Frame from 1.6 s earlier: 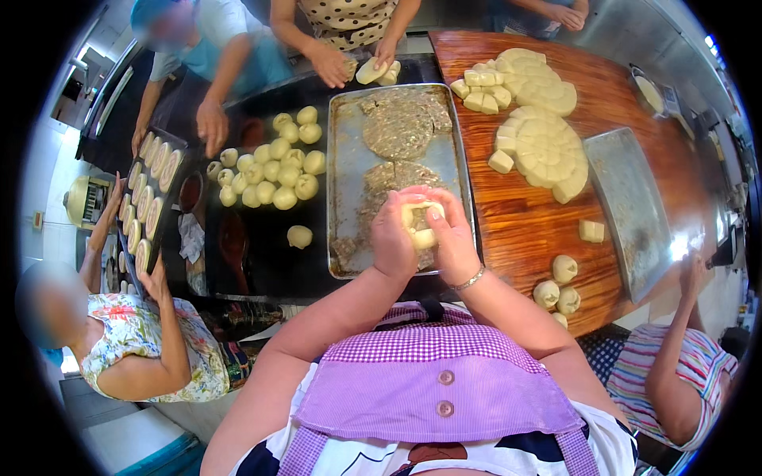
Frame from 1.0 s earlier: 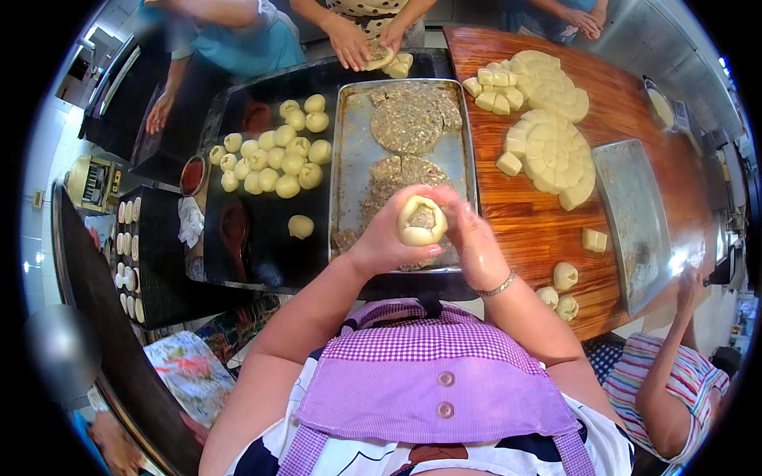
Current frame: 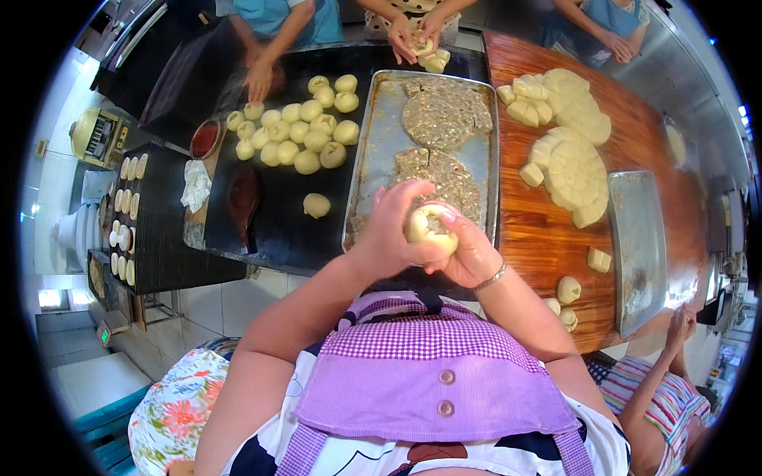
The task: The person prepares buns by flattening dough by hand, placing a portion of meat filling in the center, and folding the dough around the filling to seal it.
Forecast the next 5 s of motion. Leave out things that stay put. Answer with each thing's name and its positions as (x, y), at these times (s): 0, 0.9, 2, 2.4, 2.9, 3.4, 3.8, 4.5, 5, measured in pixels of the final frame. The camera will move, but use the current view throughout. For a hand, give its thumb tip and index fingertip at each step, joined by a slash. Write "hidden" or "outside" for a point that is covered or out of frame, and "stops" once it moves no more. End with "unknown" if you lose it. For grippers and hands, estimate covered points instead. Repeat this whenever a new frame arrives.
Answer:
filled dough bun: (431, 231) (404, 245) (387, 262) (359, 231) (264, 202) (277, 190) (269, 188) stops
left hand: (444, 262)/(438, 196) (416, 251)/(418, 223) (391, 247)/(398, 229) (352, 217)/(357, 203) (241, 189)/(257, 184) (275, 177)/(275, 177) (340, 186)/(342, 173) (475, 200)/(475, 179) (464, 198)/(461, 170)
right hand: (444, 210)/(414, 209) (428, 193)/(383, 210) (403, 192)/(360, 209) (381, 195)/(354, 197) (448, 219)/(429, 229) (459, 239)/(444, 246) (458, 216)/(448, 232) (481, 194)/(448, 185) (469, 189)/(432, 179)

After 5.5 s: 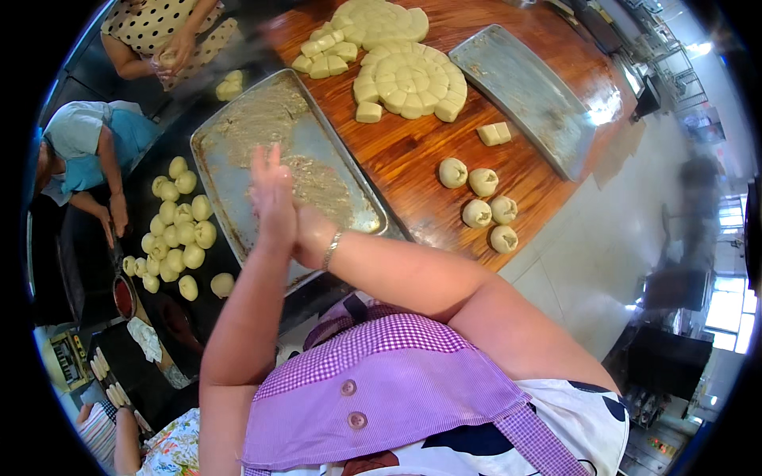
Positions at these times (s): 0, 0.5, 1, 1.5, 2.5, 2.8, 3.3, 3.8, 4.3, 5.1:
piece of pale dough: (368, 112) (368, 112) (370, 113) (387, 165) (406, 189) (411, 191) (406, 191) (367, 190) (241, 323) (244, 310)
left hand: (301, 184)/(290, 155) (304, 203)/(288, 173) (276, 304)/(260, 287) (278, 282)/(271, 266) (302, 272)/(298, 255) (303, 273)/(301, 260) (300, 277)/(298, 263) (283, 267)/(299, 261) (216, 321)/(238, 295) (225, 306)/(242, 288)
right hand: (289, 172)/(264, 188) (307, 171)/(277, 191) (361, 128)/(393, 120) (387, 177)/(401, 152) (390, 191)/(398, 163) (374, 186)/(385, 159) (412, 187)/(425, 165) (371, 207)/(372, 195) (260, 261)/(259, 253) (280, 276)/(261, 259)

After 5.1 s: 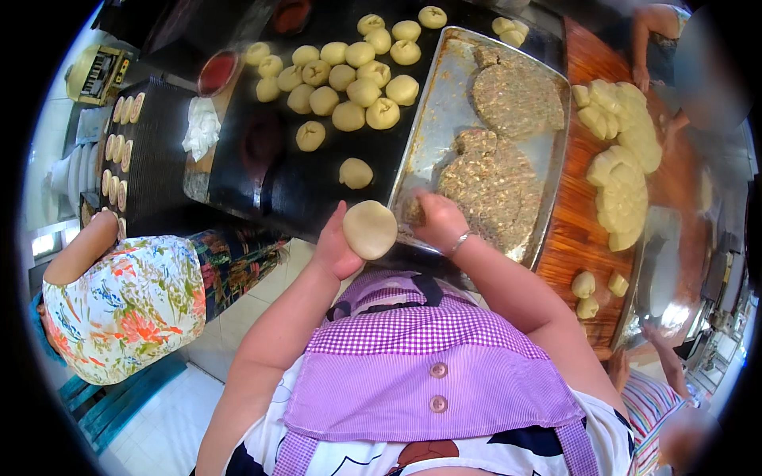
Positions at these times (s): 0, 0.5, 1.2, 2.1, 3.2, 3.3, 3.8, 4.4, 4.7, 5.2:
piece of pale dough: (369, 230) (429, 222) (478, 219) (504, 194) (509, 205) (513, 199) (518, 205) (508, 207) (513, 206) (520, 231)
portion of meat filling: (413, 211) (440, 216) (479, 224) hidden hidden hidden hidden hidden hidden hidden
left hand: (342, 201)/(377, 204) (424, 182)/(450, 186) (476, 204)/(483, 192) (501, 182)/(505, 166) (505, 197)/(509, 178) (515, 195)/(515, 177) (516, 192)/(521, 181) (496, 190)/(505, 182) (496, 186)/(508, 176) (522, 224)/(521, 204)
right hand: (416, 227)/(416, 197) (443, 228)/(441, 199) (497, 203)/(481, 187) (522, 186)/(510, 169) (521, 193)/(521, 175) (519, 192)/(518, 178) (527, 198)/(529, 182) (511, 203)/(521, 180) (512, 202)/(514, 181) (509, 219)/(516, 194)

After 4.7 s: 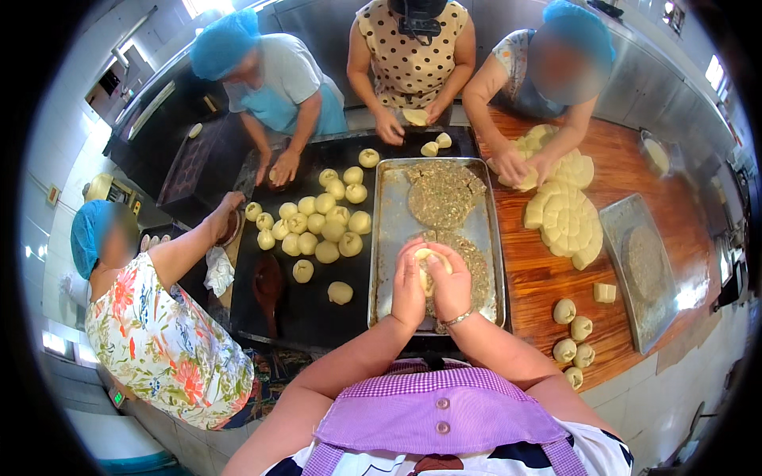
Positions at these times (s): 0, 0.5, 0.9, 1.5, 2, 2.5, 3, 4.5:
piece of pale dough: (430, 268) (440, 281) (435, 285) (428, 283) (434, 302) (422, 307) (412, 321) (344, 268)
left hand: (408, 258)/(420, 250) (434, 274)/(433, 263) (444, 315)/(432, 250) (441, 319)/(434, 247) (444, 306)/(454, 268) (436, 318)/(440, 282) (426, 321)/(426, 301) (342, 265)/(336, 260)
right hand: (427, 265)/(426, 252) (429, 277)/(430, 259) (428, 280)/(429, 265) (451, 270)/(432, 249) (468, 258)/(419, 275) (444, 270)/(408, 283) (439, 277)/(397, 295) (448, 289)/(447, 287)

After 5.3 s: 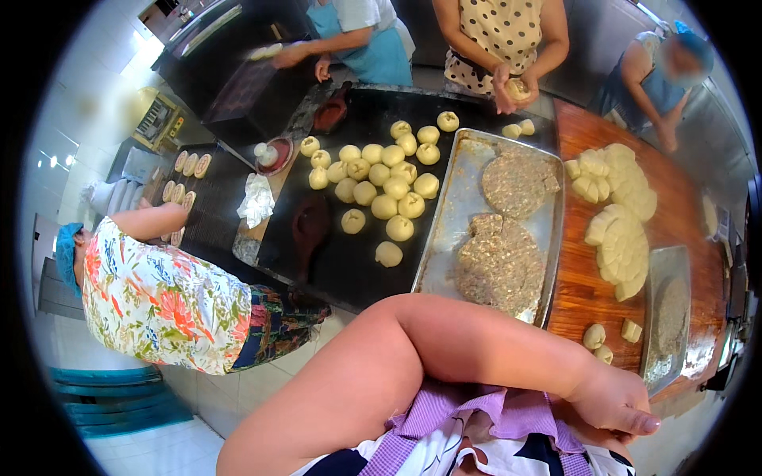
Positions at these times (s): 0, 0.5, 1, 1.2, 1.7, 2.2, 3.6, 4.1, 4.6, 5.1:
open-topped dough bun: (594, 337) (594, 337) (594, 337) (594, 337) (590, 337) (506, 302) (318, 257) (266, 191) (279, 197) (279, 197)
open-topped dough bun: (578, 401) (578, 401) (578, 401) (578, 401) (578, 401) (578, 401) (578, 401) (578, 401) (573, 406) (558, 383)
left hand: (654, 427)/(611, 443) (647, 460)/(617, 459) (631, 475)/(614, 469) (605, 384)/(591, 391) (474, 313)/(473, 313) (500, 335)/(512, 291) (300, 240)/(310, 241) (276, 194)/(273, 191) (412, 268)/(415, 248) (546, 393)/(561, 377)
right hand: (452, 309)/(456, 304) (457, 311)/(461, 303) (469, 310)/(473, 300) (476, 311)/(481, 299) (575, 346)/(597, 324) (492, 319)/(502, 286) (445, 285)/(438, 288) (508, 333)/(508, 331) (561, 403)/(579, 410) (551, 396)/(555, 382)

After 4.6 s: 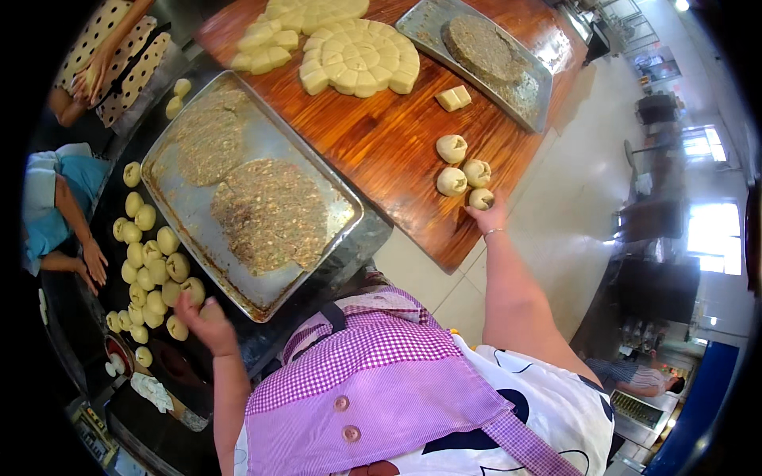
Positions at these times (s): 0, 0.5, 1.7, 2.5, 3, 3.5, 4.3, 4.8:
open-topped dough bun: (451, 149) (451, 149) (451, 149) (451, 149) (451, 149) (470, 152) (278, 326) (281, 355)
open-topped dough bun: (451, 181) (451, 181) (211, 349) (217, 348) stops
open-topped dough bun: (477, 173) (477, 173) (477, 173) (484, 177) (396, 238) (339, 309) (316, 412) (315, 434)
open-topped dough bun: (481, 199) (406, 227) (225, 372) (212, 366) stops
left hand: (211, 301)/(192, 290) (417, 240)/(412, 212) (212, 371)/(211, 366) (234, 346)/(212, 342) (401, 283)/(382, 230) (332, 306)/(326, 281) (305, 416)/(294, 398) (308, 442)/(297, 421)
right hand: (468, 208)/(493, 194) (428, 234)/(422, 216) (231, 348)/(204, 342) (468, 186)/(504, 172) (387, 257)/(394, 221) (464, 152)/(468, 141) (292, 331)/(264, 305) (299, 356)/(270, 339)

